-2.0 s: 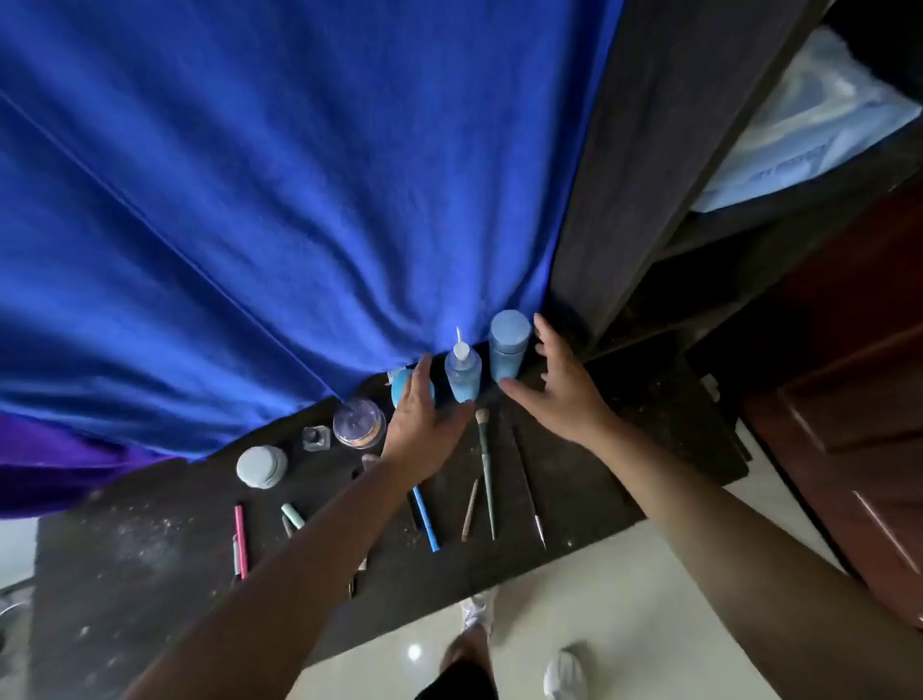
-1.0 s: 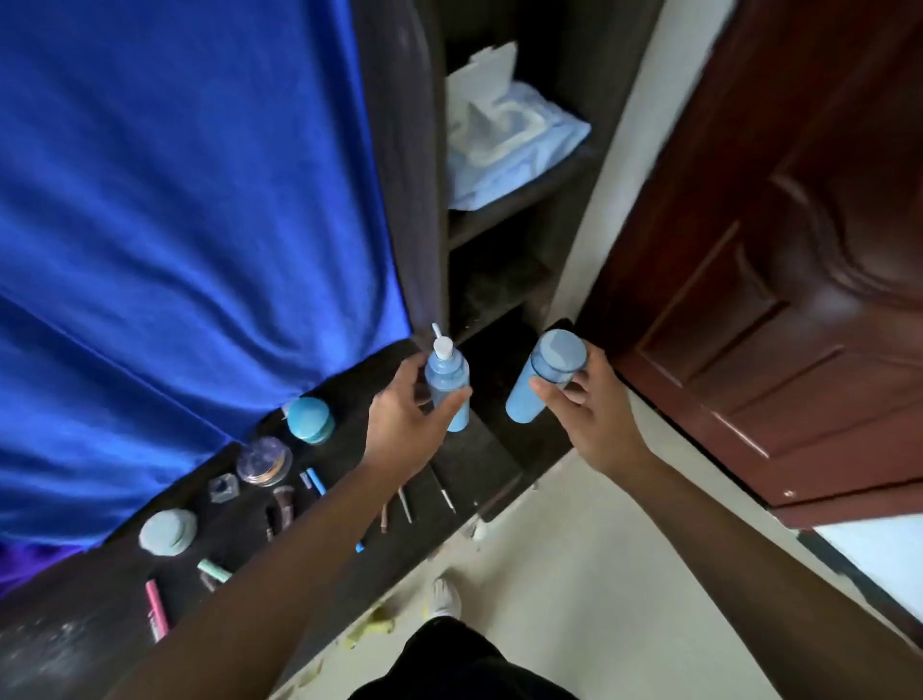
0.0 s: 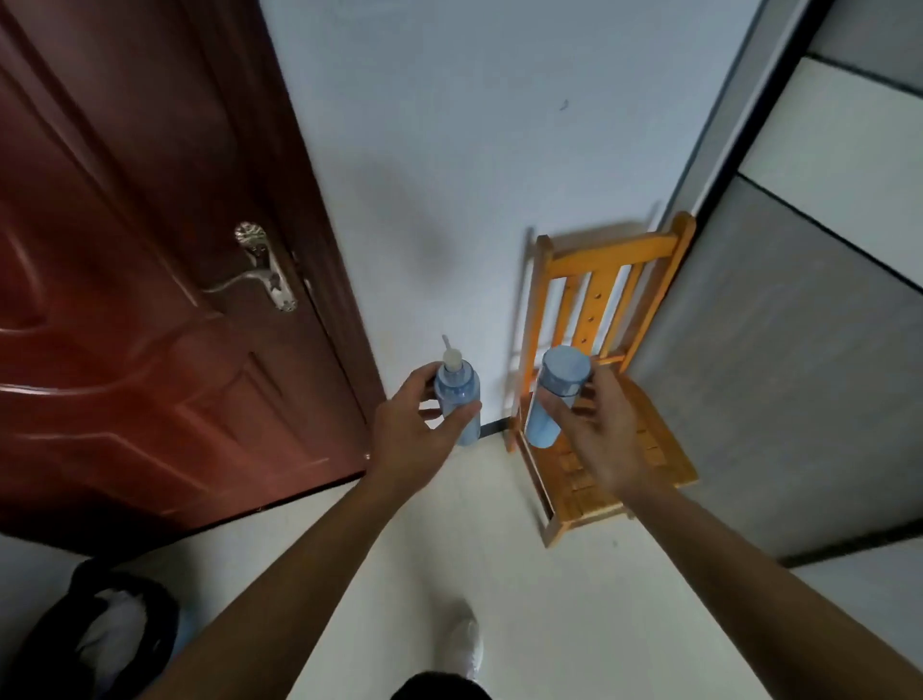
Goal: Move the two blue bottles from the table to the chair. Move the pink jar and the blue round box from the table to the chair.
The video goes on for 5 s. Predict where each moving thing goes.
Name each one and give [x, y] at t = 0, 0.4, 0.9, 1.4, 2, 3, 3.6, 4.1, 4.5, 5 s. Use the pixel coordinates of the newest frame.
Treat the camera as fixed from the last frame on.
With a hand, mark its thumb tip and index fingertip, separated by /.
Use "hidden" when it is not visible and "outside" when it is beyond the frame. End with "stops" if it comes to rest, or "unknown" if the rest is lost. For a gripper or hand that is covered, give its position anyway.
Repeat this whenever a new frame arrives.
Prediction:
blue pump bottle: [457, 395] [600, 292] [592, 316] [552, 379] [550, 389] stops
blue capped bottle: [557, 394] [682, 295] [648, 292] [593, 367] [576, 376] stops
left hand: [476, 405]/[451, 368] [626, 292]/[598, 271] [612, 308]/[588, 298] [567, 376]/[551, 367] [563, 385]/[547, 370] [565, 250]/[520, 209] unknown
right hand: [543, 390]/[563, 358] [676, 287]/[690, 270] [648, 283]/[647, 274] [588, 367]/[592, 355] [570, 380]/[575, 365] [601, 189]/[601, 122] outside unknown

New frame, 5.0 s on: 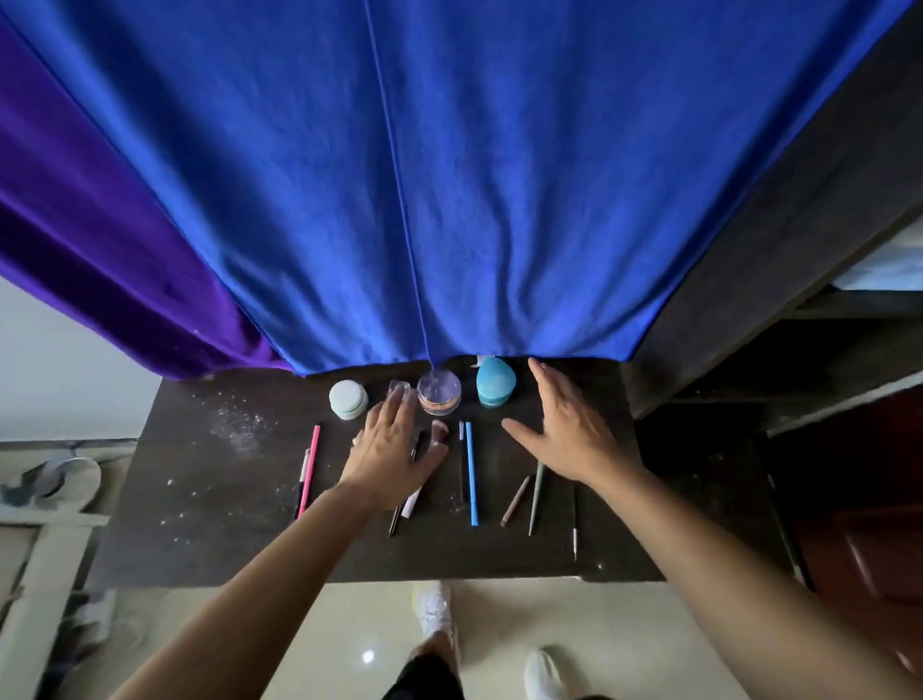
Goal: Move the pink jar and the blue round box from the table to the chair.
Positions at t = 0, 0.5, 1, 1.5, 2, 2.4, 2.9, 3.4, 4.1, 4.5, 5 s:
pink jar with shiny lid: [438, 391] [442, 391] [458, 380] [723, 452] outside hidden hidden hidden hidden outside outside
teal rounded box: [495, 381] [492, 381] [578, 390] outside hidden hidden hidden hidden hidden outside outside
left hand: [447, 435]/[410, 387] [451, 405]/[430, 366] [484, 397]/[447, 351] [762, 508]/[727, 377] outside unknown
right hand: [506, 420]/[536, 356] [475, 400]/[508, 361] [548, 414]/[595, 373] [886, 577]/outside unknown

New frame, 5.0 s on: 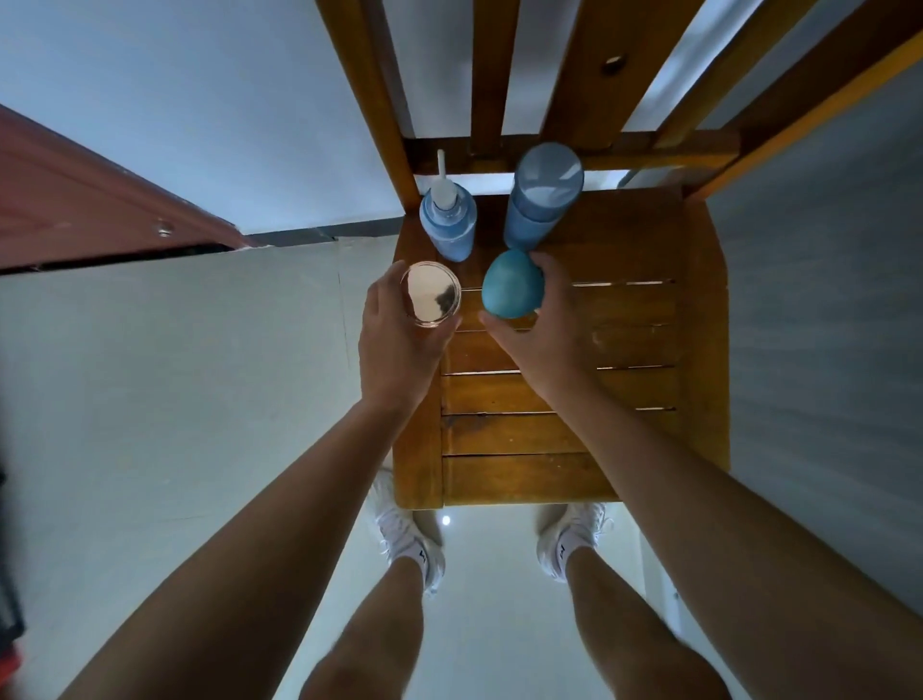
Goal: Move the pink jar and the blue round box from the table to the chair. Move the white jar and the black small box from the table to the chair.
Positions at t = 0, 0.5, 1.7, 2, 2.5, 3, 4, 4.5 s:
left hand: [461, 315]/[406, 262] [263, 186]/outside unknown
right hand: [478, 319]/[530, 257] [638, 201]/outside unknown

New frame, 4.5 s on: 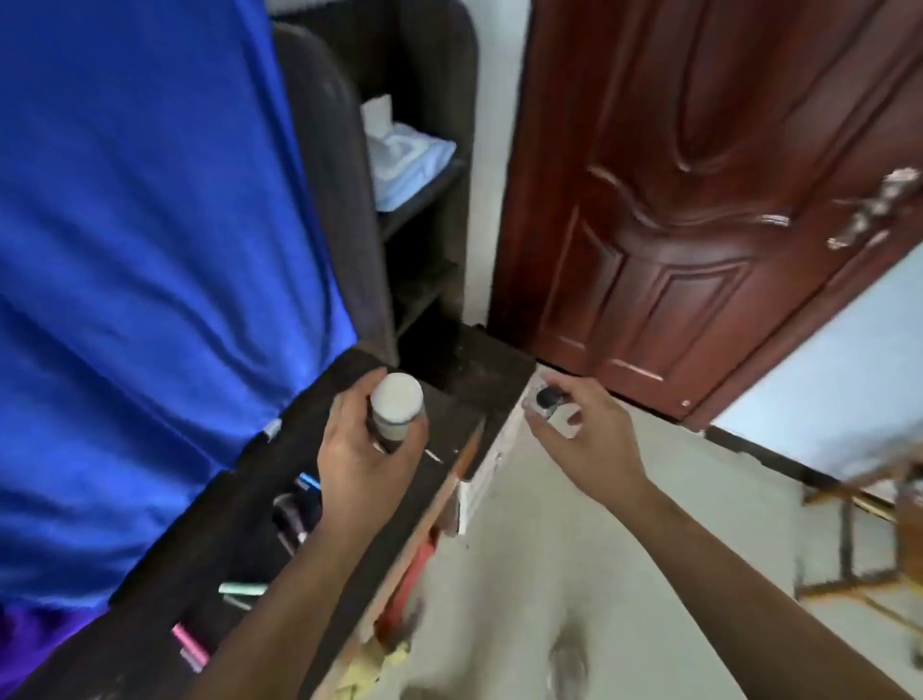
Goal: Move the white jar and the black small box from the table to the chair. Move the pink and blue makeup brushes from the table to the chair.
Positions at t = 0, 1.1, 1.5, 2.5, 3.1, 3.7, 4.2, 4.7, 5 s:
white jar: [395, 406] outside outside outside outside stops
small clear box with black top: [549, 400] outside outside outside outside stops
left hand: [422, 418]/[384, 376] outside outside outside outside outside outside [791, 449]/[728, 442] [564, 409]/[490, 416]
right hand: [529, 415]/[539, 378] outside outside outside outside outside outside [742, 357]/[706, 307] [552, 328]/[515, 288]

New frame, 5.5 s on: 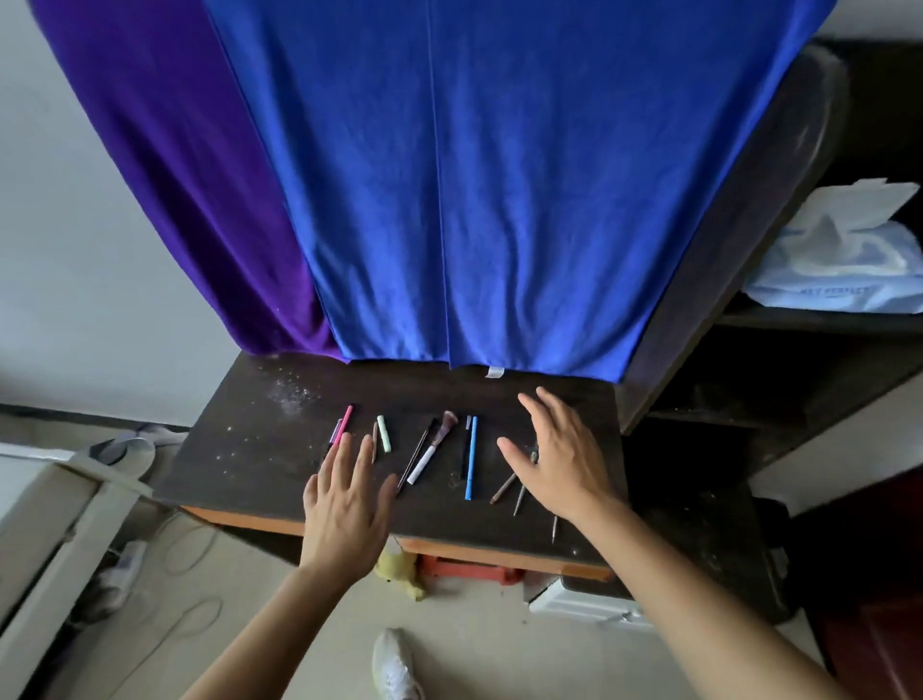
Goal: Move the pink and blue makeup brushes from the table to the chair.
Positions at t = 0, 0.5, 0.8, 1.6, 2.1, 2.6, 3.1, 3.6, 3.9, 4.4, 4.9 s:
pink brush with short black brush: [340, 427] [340, 427] [354, 432] [377, 364] [487, 368] outside hidden hidden hidden hidden outside
blue brush with thin black brush: [470, 456] [470, 456] [469, 458] [486, 385] [583, 466] outside hidden hidden hidden hidden hidden
left hand: [390, 476]/[366, 434] [342, 434]/[316, 423] [349, 433]/[337, 437] [379, 361]/[382, 353] [489, 363]/[502, 357] outside unknown
right hand: [504, 440]/[524, 394] [453, 446]/[485, 427] [455, 446]/[475, 442] [477, 378]/[484, 379] [579, 452]/[591, 446] outside unknown

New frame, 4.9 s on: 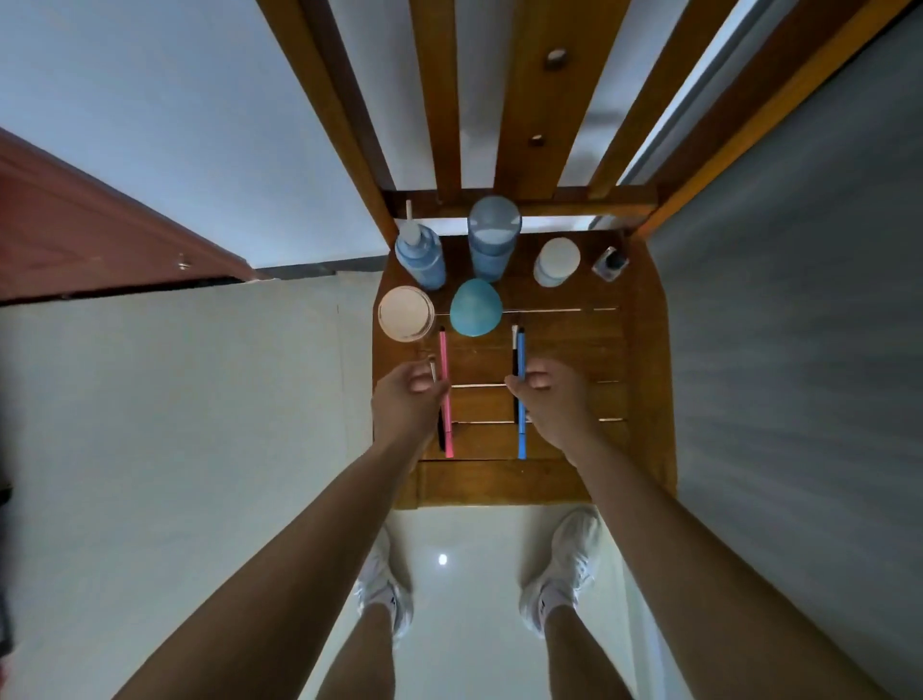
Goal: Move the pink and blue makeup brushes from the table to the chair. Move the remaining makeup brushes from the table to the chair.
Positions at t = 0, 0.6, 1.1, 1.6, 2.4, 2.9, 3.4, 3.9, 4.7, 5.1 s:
left hand: [447, 375]/[432, 362] [397, 371]/[375, 324] unknown
right hand: [506, 377]/[516, 366] [535, 357]/[572, 304] unknown

